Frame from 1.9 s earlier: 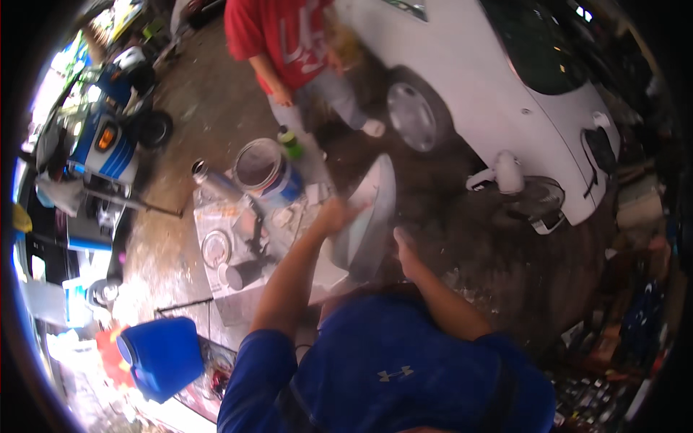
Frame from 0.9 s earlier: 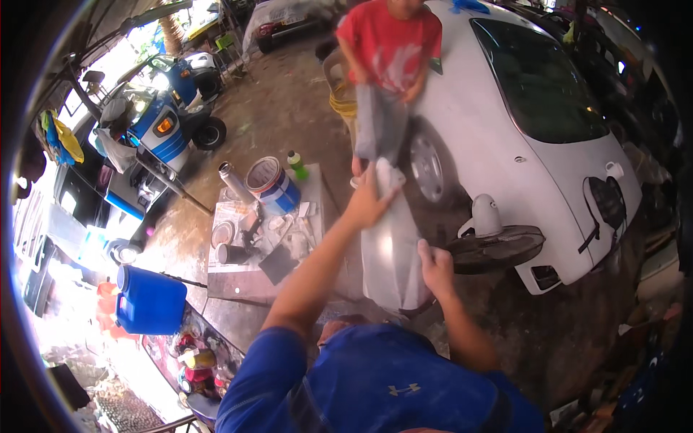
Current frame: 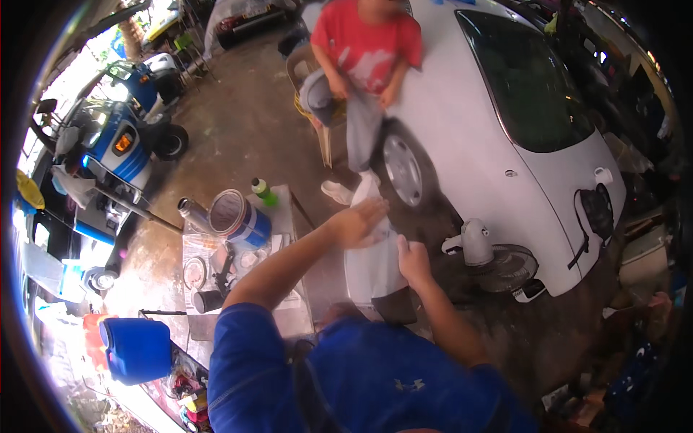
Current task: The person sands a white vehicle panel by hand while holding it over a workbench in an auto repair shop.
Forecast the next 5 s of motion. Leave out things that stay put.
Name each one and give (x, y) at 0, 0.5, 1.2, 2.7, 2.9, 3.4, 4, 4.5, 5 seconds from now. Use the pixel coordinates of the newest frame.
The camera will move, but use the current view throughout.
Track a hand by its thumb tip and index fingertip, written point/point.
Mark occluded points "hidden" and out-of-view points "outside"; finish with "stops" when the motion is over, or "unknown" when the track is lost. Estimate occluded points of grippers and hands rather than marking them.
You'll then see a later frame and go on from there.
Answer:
white vehicle panel: (374, 247) (368, 212) (359, 183) (339, 148) (335, 141) (303, 175) (277, 328) (278, 323) (273, 310)
left hand: (377, 237)/(384, 206) (376, 167)/(358, 163) (366, 154)/(345, 156) (330, 119)/(311, 132) (331, 113)/(310, 120) (333, 186)/(267, 180) (240, 314)/(256, 318) (244, 303)/(261, 308) (256, 293)/(244, 294)
right hand: (400, 236)/(400, 253) (390, 194)/(393, 215) (379, 192)/(386, 204) (369, 157)/(380, 166) (370, 156)/(383, 164) (343, 173)/(347, 194) (293, 274)/(288, 264) (295, 294)/(291, 281) (291, 269)/(288, 258)

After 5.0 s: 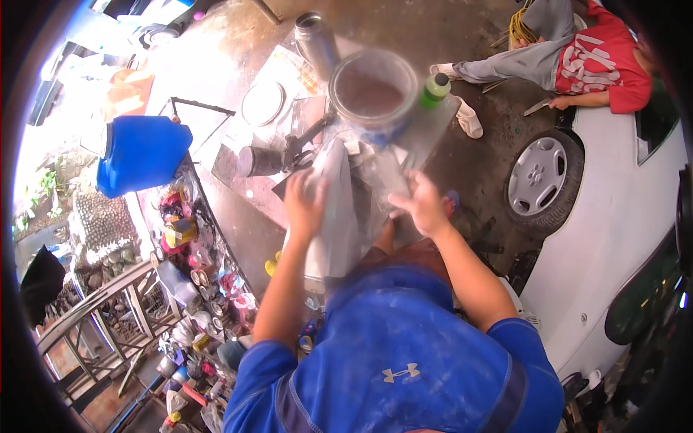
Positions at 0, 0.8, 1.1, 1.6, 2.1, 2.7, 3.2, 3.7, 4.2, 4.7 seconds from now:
white vehicle panel: (331, 214) (326, 218) (338, 221) (370, 199) (374, 200) (374, 198) (374, 196) (377, 193) stops
dark sanding block: hidden (360, 185) (391, 208) (418, 206) (395, 200) (398, 192) (391, 199) (397, 187) (402, 182) (403, 183)
left hand: (327, 182)/(310, 169) (344, 199)/(304, 160) (355, 216)/(334, 160) (379, 205)/(377, 153) (373, 221)/(376, 155) (374, 202)/(377, 157) (373, 197)/(376, 158) stops
right hand: (390, 197)/(395, 177) (358, 190)/(364, 178) (378, 213)/(388, 195) (409, 206)/(420, 197) (378, 203)/(394, 190) (384, 196)/(397, 182) (381, 198)/(396, 185) (383, 195)/(394, 182) (389, 189)/(401, 178) (392, 188)/(404, 176)

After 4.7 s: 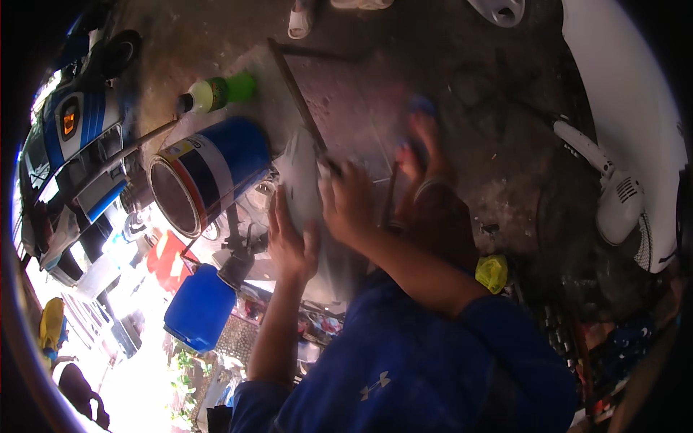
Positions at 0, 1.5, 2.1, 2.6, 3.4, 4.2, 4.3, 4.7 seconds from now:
dark sanding block: (330, 168) (345, 147) (364, 172) (336, 195) (332, 160) (328, 154) (331, 165) (335, 207)
left hand: (314, 221)/(279, 188) (317, 220)/(275, 187) (307, 183)/(270, 163) (334, 227)/(270, 193) (331, 227)/(274, 193) (323, 225)/(273, 193) stops
right hand: (325, 186)/(325, 161) (330, 152)/(336, 137) (348, 184)/(352, 176) (315, 183)/(333, 181) (314, 162)/(332, 164) (311, 156)/(325, 155) (314, 166)/(330, 165) (317, 205)/(332, 203)

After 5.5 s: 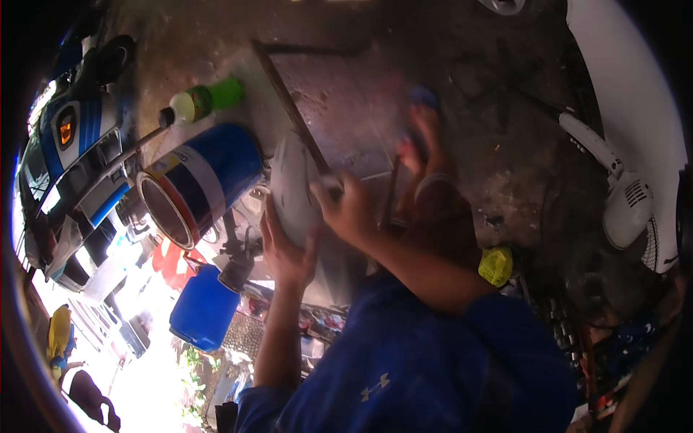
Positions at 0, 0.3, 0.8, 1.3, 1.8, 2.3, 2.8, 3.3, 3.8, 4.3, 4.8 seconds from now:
dark sanding block: (330, 185) (327, 177) (326, 190) (331, 204) (327, 177) (351, 138) (318, 157) (329, 186) (325, 169) (340, 221) (320, 144)
left hand: (317, 221)/(265, 192) (318, 225)/(266, 194) (316, 225)/(264, 194) (317, 224)/(265, 195) (317, 223)/(264, 195) (307, 159)/(263, 151) (327, 225)/(270, 183) (294, 211)/(264, 183) stops
right hand: (311, 177)/(327, 179) (308, 179)/(324, 177) (306, 178)/(322, 176) (310, 191)/(326, 187) (309, 180)/(324, 177) (334, 142)/(344, 138) (304, 168)/(315, 159) (308, 191)/(324, 187) (307, 171)/(322, 164) (316, 211)/(334, 196) (307, 164)/(320, 154)

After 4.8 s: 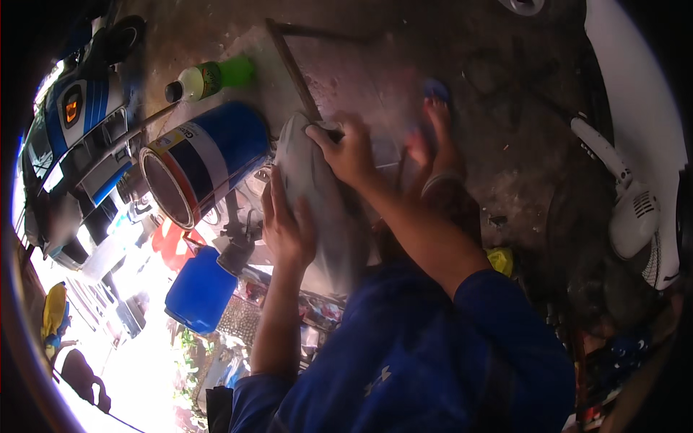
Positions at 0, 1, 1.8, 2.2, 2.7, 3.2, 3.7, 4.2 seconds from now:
white vehicle panel: (316, 200) (318, 198) (316, 204) (298, 239) (301, 219) (307, 215) (325, 218) (318, 211)
dark sanding block: (328, 132) (342, 103) (381, 151) (296, 106) hidden hidden hidden hidden
left hand: (302, 197)/(275, 168) (326, 190)/(274, 158) (332, 205)/(267, 165) (313, 232)/(243, 201) (314, 215)/(248, 180) (318, 205)/(259, 161) (347, 170)/(296, 140) (327, 225)/(278, 194)
right hand: (314, 152)/(327, 142) (323, 100)/(339, 98) (369, 154)/(372, 142) (306, 130)/(314, 93) (322, 146)/(326, 129) (343, 168)/(342, 150) (360, 190)/(369, 175) (340, 183)/(348, 176)

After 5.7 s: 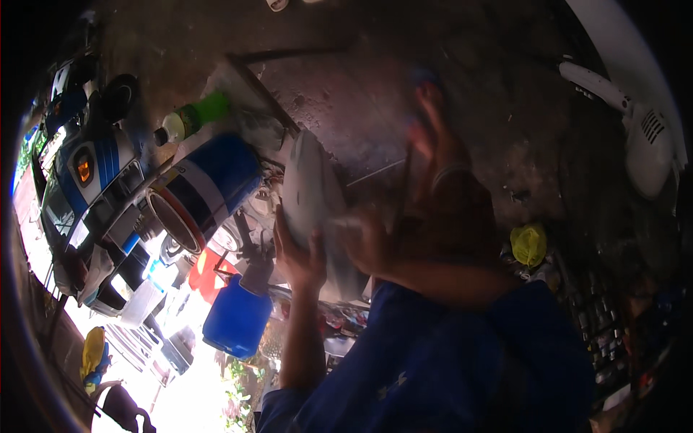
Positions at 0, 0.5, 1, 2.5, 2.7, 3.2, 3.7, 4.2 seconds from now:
light grey sandpaper piece: (346, 222) (341, 134) (376, 165) (337, 132) (340, 158) (348, 201) (345, 150) (363, 223)
left hand: (321, 227)/(277, 207) (321, 223)/(281, 202) (328, 217)/(276, 194) (338, 228)/(281, 200) (332, 230)/(278, 205) (317, 226)/(279, 203) stops
right hand: (331, 212)/(339, 191) (330, 141)/(340, 129) (366, 156)/(379, 151) (337, 178)/(344, 174) (325, 176)/(335, 171) (329, 192)/(342, 182) (330, 179)/(343, 169) (337, 208)/(344, 193)

